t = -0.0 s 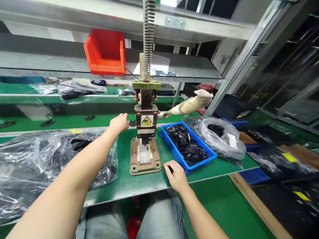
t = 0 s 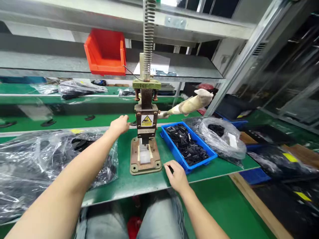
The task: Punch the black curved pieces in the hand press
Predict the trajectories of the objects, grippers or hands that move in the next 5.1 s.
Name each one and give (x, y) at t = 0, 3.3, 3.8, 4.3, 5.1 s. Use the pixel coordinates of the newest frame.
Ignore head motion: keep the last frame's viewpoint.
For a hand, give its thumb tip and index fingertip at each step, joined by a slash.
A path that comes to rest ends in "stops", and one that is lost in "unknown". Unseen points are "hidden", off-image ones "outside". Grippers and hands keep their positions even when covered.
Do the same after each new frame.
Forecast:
assembled black curved piece: (132, 123) (121, 121) stops
small black clip: (170, 169) hidden hidden hidden (133, 186)
left hand: (129, 123)/(128, 120) (137, 172)/(137, 162) (137, 173)/(136, 162) (138, 189)/(139, 172) (132, 189)/(133, 185)

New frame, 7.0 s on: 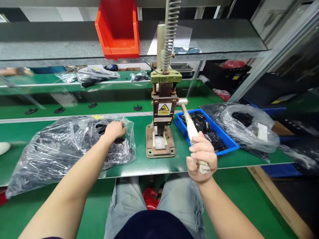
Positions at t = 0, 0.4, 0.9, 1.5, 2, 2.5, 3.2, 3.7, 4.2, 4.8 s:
black curved piece: hidden hidden (126, 128) (135, 131) (156, 139) (157, 138) stops
left hand: (127, 128)/(125, 127) (130, 136)/(128, 132) (128, 129)/(126, 125) (138, 131)/(134, 134) (157, 133)/(150, 136) unknown

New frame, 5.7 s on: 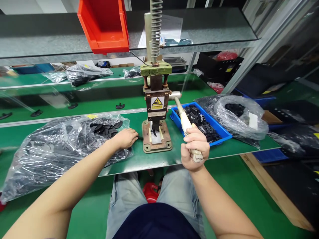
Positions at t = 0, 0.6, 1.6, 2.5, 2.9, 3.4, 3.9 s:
black curved piece: (137, 137) (135, 133) (147, 132) stops
left hand: (137, 139)/(138, 139) (135, 134)/(134, 133) (147, 129)/(145, 132) (151, 131)/(146, 133) (152, 130)/(147, 132) stops

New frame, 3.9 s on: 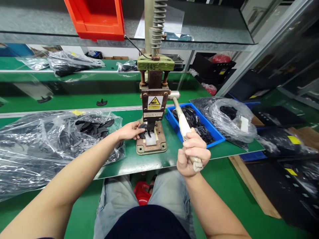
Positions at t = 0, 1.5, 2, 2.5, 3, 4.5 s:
tape-wrapped press lever: (184, 126) (214, 85) stops
small black clip: hidden (148, 154) (153, 161) (152, 161) (150, 164) hidden
black curved piece: (149, 131) (142, 158) (146, 166) (141, 166) (137, 166) (126, 95)
black curved piece: (142, 131) (135, 160) (140, 164) (138, 160) (142, 161) (125, 97)
left hand: (147, 131)/(140, 130) (137, 152)/(131, 158) (144, 156)/(138, 163) (138, 149)/(133, 158) (144, 160)/(136, 171) (129, 102)/(128, 98)
right hand: (180, 150)/(187, 154) (142, 159)/(144, 154) (145, 161)/(147, 161) (149, 162)/(148, 159) (148, 165)/(146, 163) (171, 144)/(169, 144)

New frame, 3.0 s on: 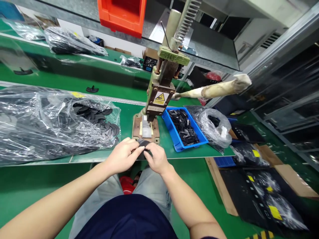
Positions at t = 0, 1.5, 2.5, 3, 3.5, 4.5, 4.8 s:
black curved piece: (144, 146) (133, 87) (145, 91) stops
black curved piece: (141, 147) (129, 89) hidden hidden hidden hidden hidden
small black clip: hidden hidden hidden (187, 131) (179, 140) (142, 126) (146, 124)
left hand: (144, 147)/(134, 156) (132, 94)/(131, 91) (136, 153)/(137, 154) (137, 154)/(137, 155) (138, 154)/(139, 152) (139, 128)/(140, 127) (142, 125)/(144, 125)
right hand: (145, 152)/(144, 150) (165, 139)/(163, 139) (187, 131)/(185, 127) (184, 131)/(186, 130) (178, 141)/(179, 132) (193, 127)/(188, 123) (234, 96)/(229, 74)

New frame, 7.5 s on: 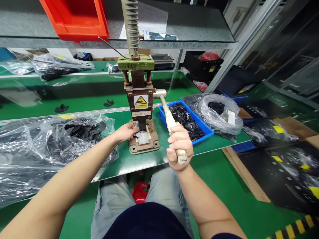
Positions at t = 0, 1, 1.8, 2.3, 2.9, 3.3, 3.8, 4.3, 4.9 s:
tape-wrapped press lever: (171, 121) (170, 120) (169, 120) (169, 120) (169, 120) (168, 120) (171, 113) (192, 76) (192, 76)
small black clip: hidden hidden hidden hidden hidden hidden hidden (130, 146) (142, 160)
black curved piece: (137, 130) (140, 130) (140, 130) (140, 130) (140, 130) (140, 130) (140, 129) (125, 148) (137, 161)
black curved piece: hidden (108, 140) (123, 132) (132, 130) (134, 129) (134, 130) (135, 131) (117, 151) (129, 163)
left hand: (142, 130)/(135, 130) (108, 143)/(112, 136) (123, 134)/(122, 135) (136, 128)/(130, 132) (139, 129)/(134, 129) (139, 129)/(135, 129) (139, 127)/(137, 129) (119, 143)/(118, 152) (133, 153)/(129, 161)
right hand: (168, 149)/(171, 148) (166, 147)/(171, 145) (166, 147)/(171, 145) (166, 146)/(172, 145) (166, 146)/(172, 145) (166, 144)/(173, 145) (170, 130)/(179, 120) (143, 141)/(145, 134) (135, 159)/(137, 160)

